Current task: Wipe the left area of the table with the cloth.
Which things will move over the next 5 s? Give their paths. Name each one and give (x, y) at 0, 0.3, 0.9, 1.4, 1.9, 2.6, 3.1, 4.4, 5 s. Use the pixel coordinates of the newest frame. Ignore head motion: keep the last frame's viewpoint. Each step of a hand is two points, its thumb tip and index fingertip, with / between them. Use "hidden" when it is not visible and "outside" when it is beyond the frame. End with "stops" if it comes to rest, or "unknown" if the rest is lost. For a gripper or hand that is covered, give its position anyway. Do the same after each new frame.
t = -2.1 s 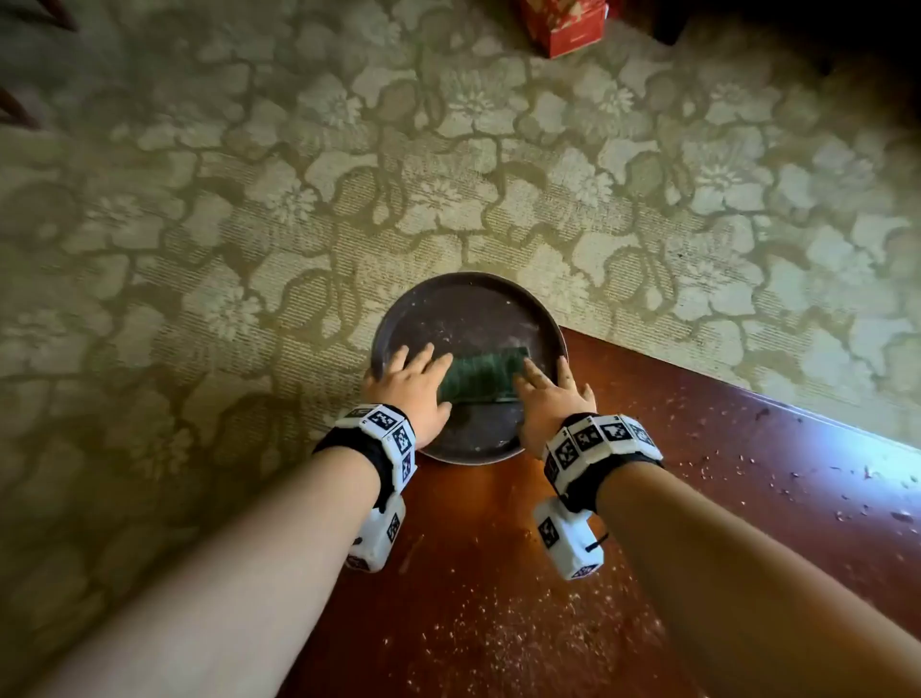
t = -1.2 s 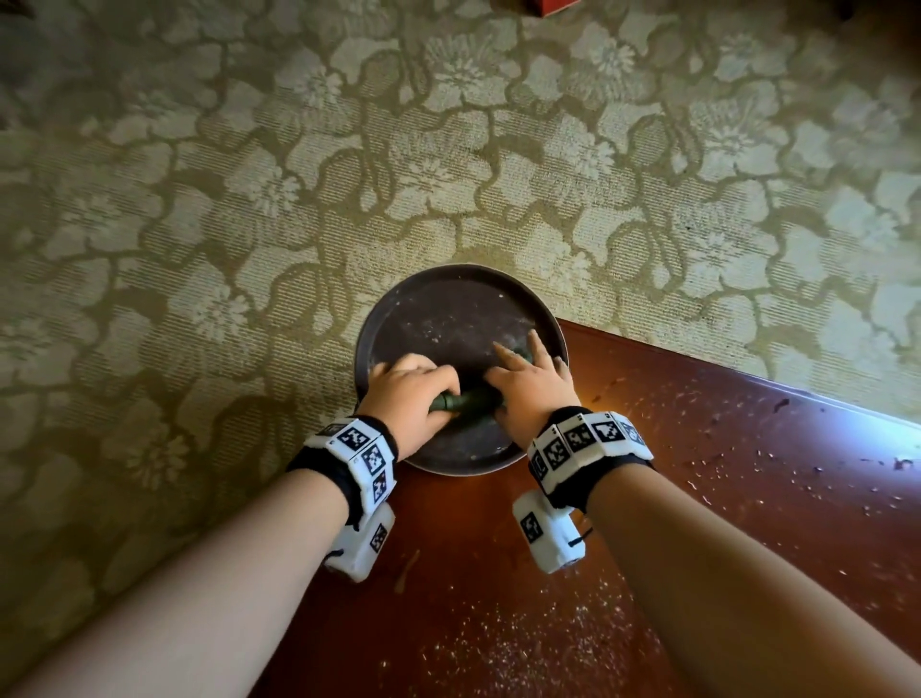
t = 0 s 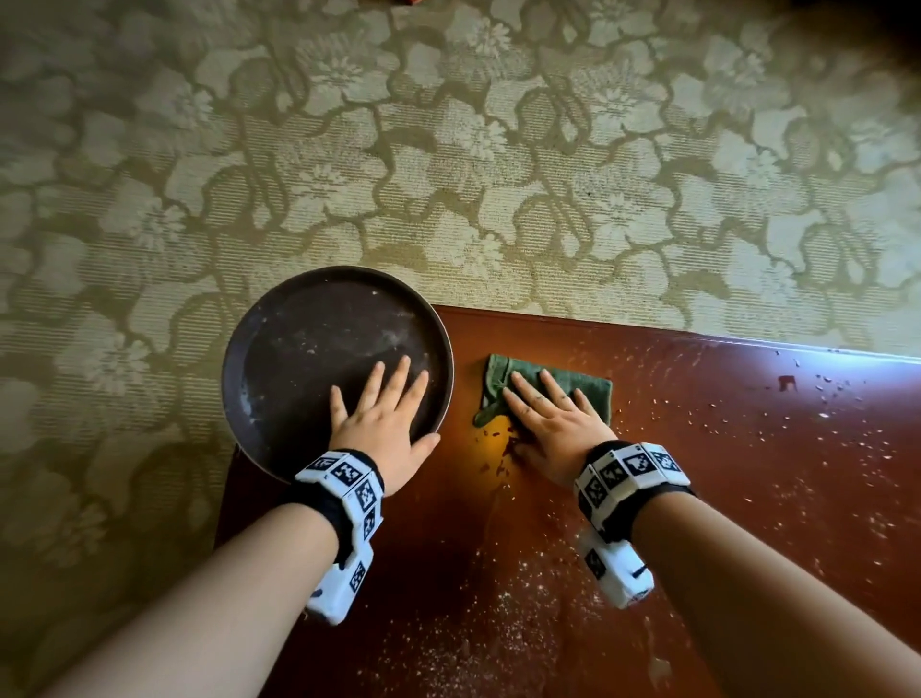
green cloth: (544, 394) (549, 347) (540, 399) (494, 456) (540, 382) (498, 485) (472, 473) (351, 559) (340, 574)
left hand: (439, 427)/(423, 368) (431, 446)/(415, 381) (431, 447)/(416, 381) (431, 434)/(417, 381) (412, 438)/(413, 388) (381, 468)/(382, 421) (357, 476)/(369, 432) (325, 474)/(351, 441) (369, 635)/(378, 562)
right hand: (513, 443)/(505, 386) (495, 379)/(517, 322) (500, 449)/(495, 388) (450, 521)/(442, 443) (492, 417)/(500, 362) (469, 545)/(452, 478) (404, 526)/(427, 446) (283, 661)/(276, 566) (415, 506)/(446, 440)

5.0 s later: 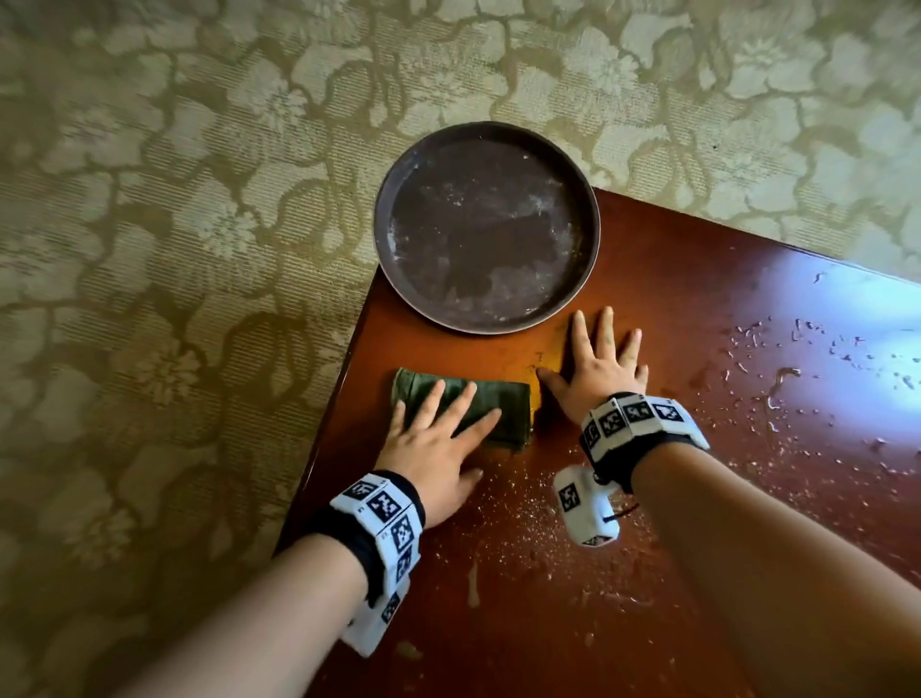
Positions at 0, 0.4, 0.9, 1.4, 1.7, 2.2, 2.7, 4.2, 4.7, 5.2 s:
green cloth: (462, 407) (432, 389) (428, 405) (432, 369) (433, 418) (405, 396) (446, 455) (396, 412) (434, 494) (386, 449)
left hand: (482, 465)/(499, 405) (450, 437)/(459, 378) (468, 476)/(475, 404) (464, 414)/(480, 368) (474, 473)/(481, 417) (458, 440)/(448, 383) (486, 524)/(494, 461) (440, 461)/(443, 405) (467, 577)/(484, 508) (425, 499)/(433, 442)
right hand: (538, 366)/(578, 311) (577, 363)/(602, 313) (531, 396)/(564, 334) (530, 400)/(563, 332) (530, 398)/(562, 330) (523, 408)/(551, 337) (533, 398)/(550, 336) (493, 430)/(503, 354) (505, 423)/(503, 357) (477, 443)/(484, 363)

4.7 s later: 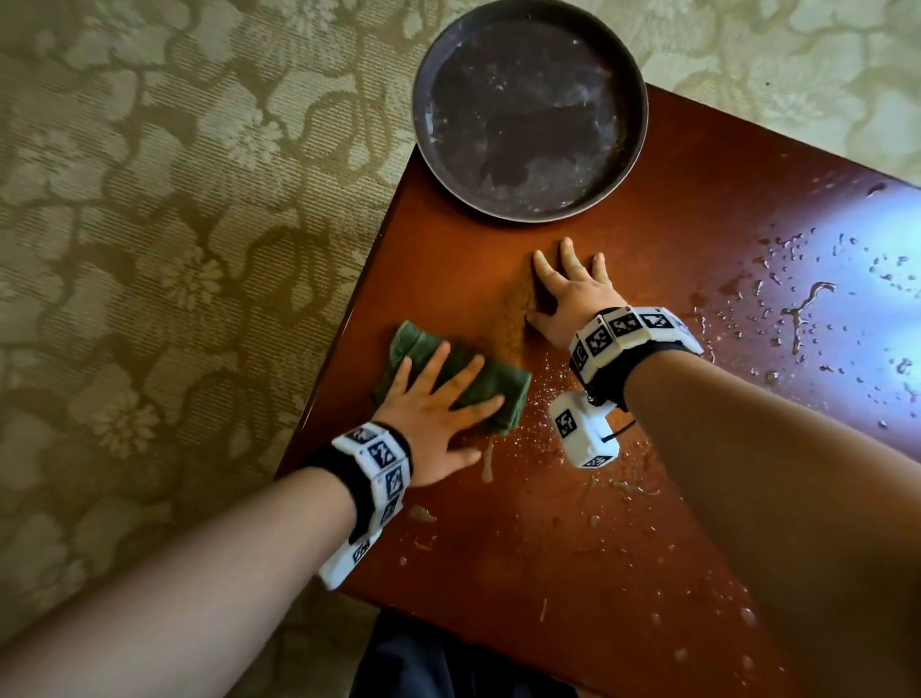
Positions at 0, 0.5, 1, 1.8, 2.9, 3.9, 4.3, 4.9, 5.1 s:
green cloth: (456, 377) (413, 329) (410, 350) (379, 338) (388, 373) (351, 420) (367, 519) (316, 500) (377, 510)
left hand: (484, 453)/(504, 394) (448, 378)/(458, 329) (462, 399)/(457, 342) (434, 373)/(419, 320) (446, 418)/(438, 361) (411, 448)/(392, 394) (441, 543)/(409, 488) (391, 492)/(343, 455) (458, 523)/(412, 473)
right hand: (532, 315)/(535, 250) (502, 333)/(515, 254) (502, 330)/(517, 252) (475, 359)/(476, 281) (485, 354)/(440, 314) (430, 405)/(422, 331) (432, 408)/(424, 335) (418, 409)/(395, 354) (431, 405)/(407, 357)

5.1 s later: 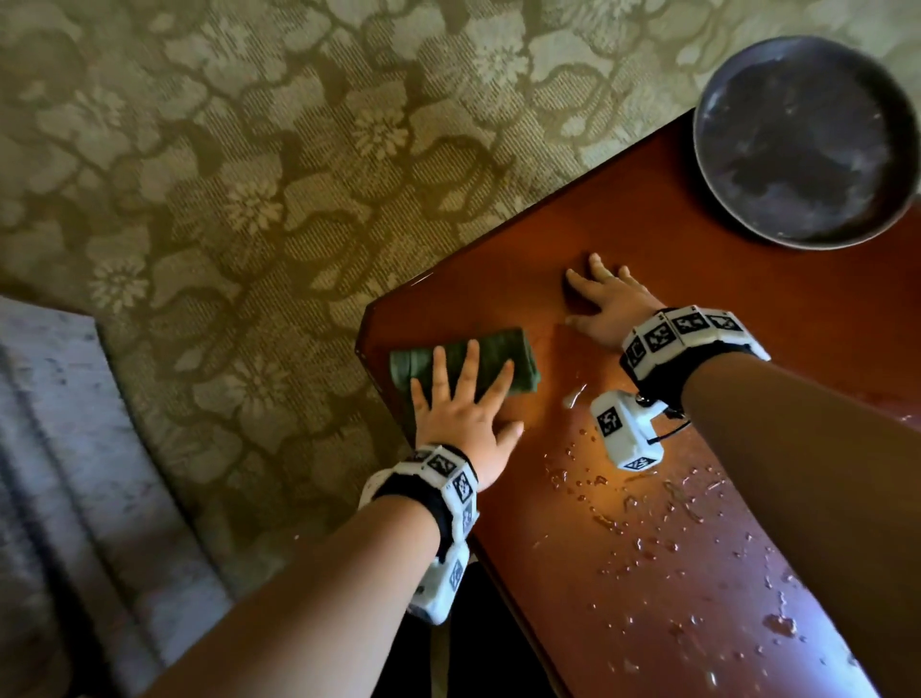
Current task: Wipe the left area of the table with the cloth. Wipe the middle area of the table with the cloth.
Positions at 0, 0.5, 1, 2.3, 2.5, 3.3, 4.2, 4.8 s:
green cloth: (463, 366) (492, 370) (552, 349) (743, 305) (800, 325) outside outside outside
left hand: (523, 420)/(510, 358) (542, 421)/(536, 365) (588, 417)/(597, 360) (761, 371)/(780, 334) (808, 382)/(842, 360) (739, 321)/(780, 289) (795, 329)/(844, 299) (794, 329)/(842, 299)
right hand: (563, 316)/(565, 269) (632, 318)/(637, 265) (672, 321)/(667, 268) (861, 361)/(857, 316) (883, 387)/(883, 335) (872, 326)/(920, 292) outside (878, 326)/outside

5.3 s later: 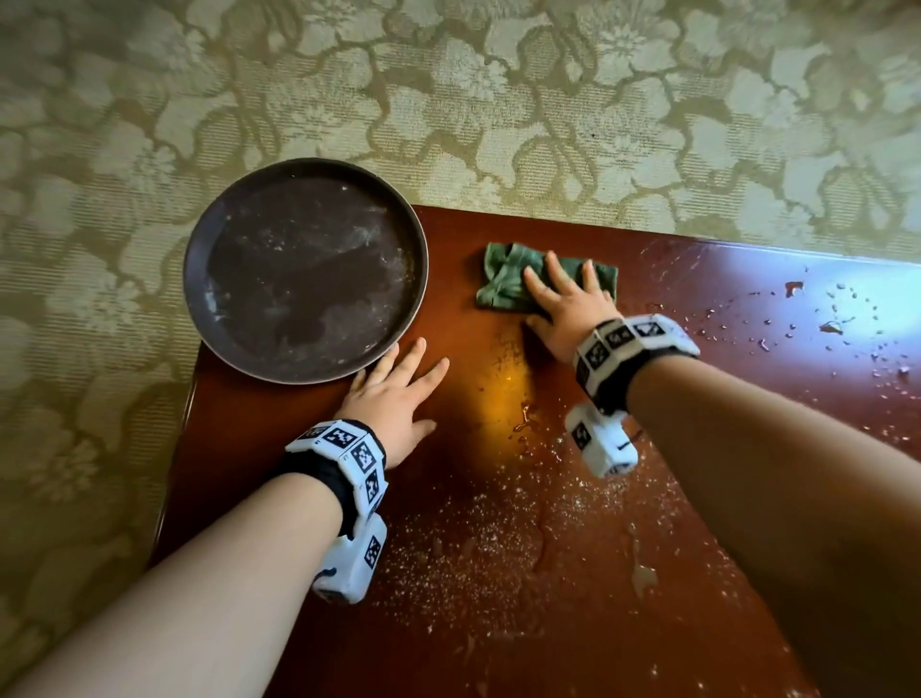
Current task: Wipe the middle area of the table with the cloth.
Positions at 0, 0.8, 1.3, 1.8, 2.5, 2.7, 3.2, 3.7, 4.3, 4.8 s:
green cloth: (547, 281) (517, 376) (460, 400) (457, 369) (408, 531) (439, 427) (427, 515) (473, 405) (467, 509) (470, 420)
left hand: (436, 418)/(447, 354) (402, 449)/(419, 389) (388, 450)/(388, 389) (358, 484)/(359, 417) (339, 552)/(334, 458) (340, 556)/(332, 458) (346, 555)/(336, 460) (376, 529)/(375, 439) (374, 530)/(377, 438) (354, 576)/(353, 482)
right hand: (527, 318)/(523, 269) (492, 424)/(493, 361) (415, 459)/(428, 386) (421, 419)/(432, 355) (407, 600)/(382, 522) (412, 481)/(415, 413) (402, 593)/(395, 508) (447, 452)/(447, 392) (414, 583)/(438, 496) (418, 470)/(445, 400)

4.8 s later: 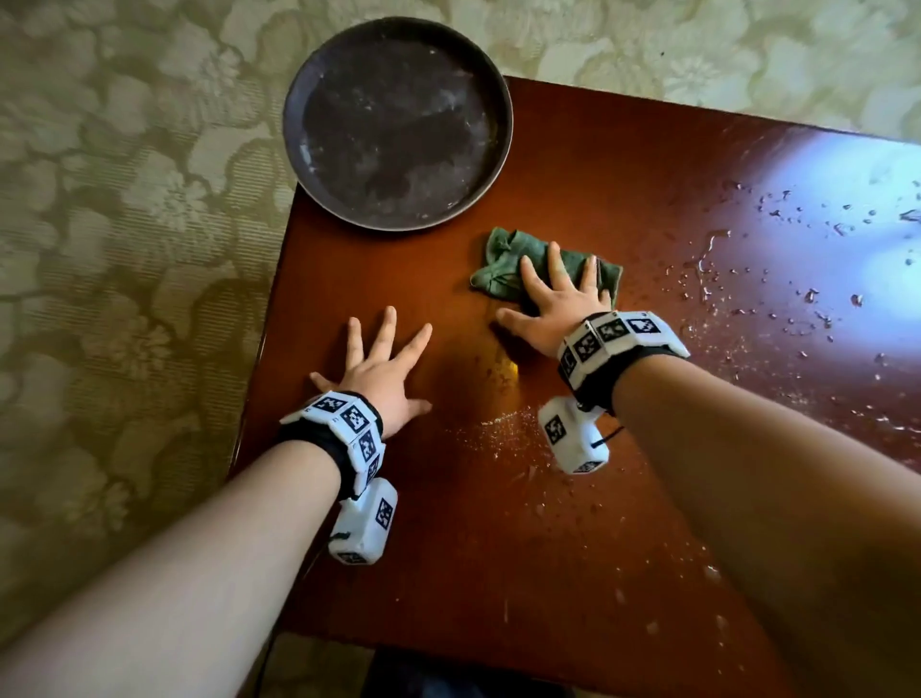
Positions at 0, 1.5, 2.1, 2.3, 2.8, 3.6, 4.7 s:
green cloth: (547, 272) (504, 400) (514, 454) (521, 479) (541, 368) (525, 408) (455, 431)
left hand: (428, 409)/(431, 329) (421, 406)/(400, 345) (435, 422)/(419, 354) (454, 454)/(440, 377) (445, 447)/(438, 376) (406, 501)/(411, 419) (357, 556)/(367, 450)
right hand: (496, 313)/(521, 259) (497, 450)/(480, 393) (493, 526)/(478, 451) (510, 538)/(491, 474) (499, 403)/(515, 353) (487, 436)/(498, 389) (401, 472)/(425, 409)

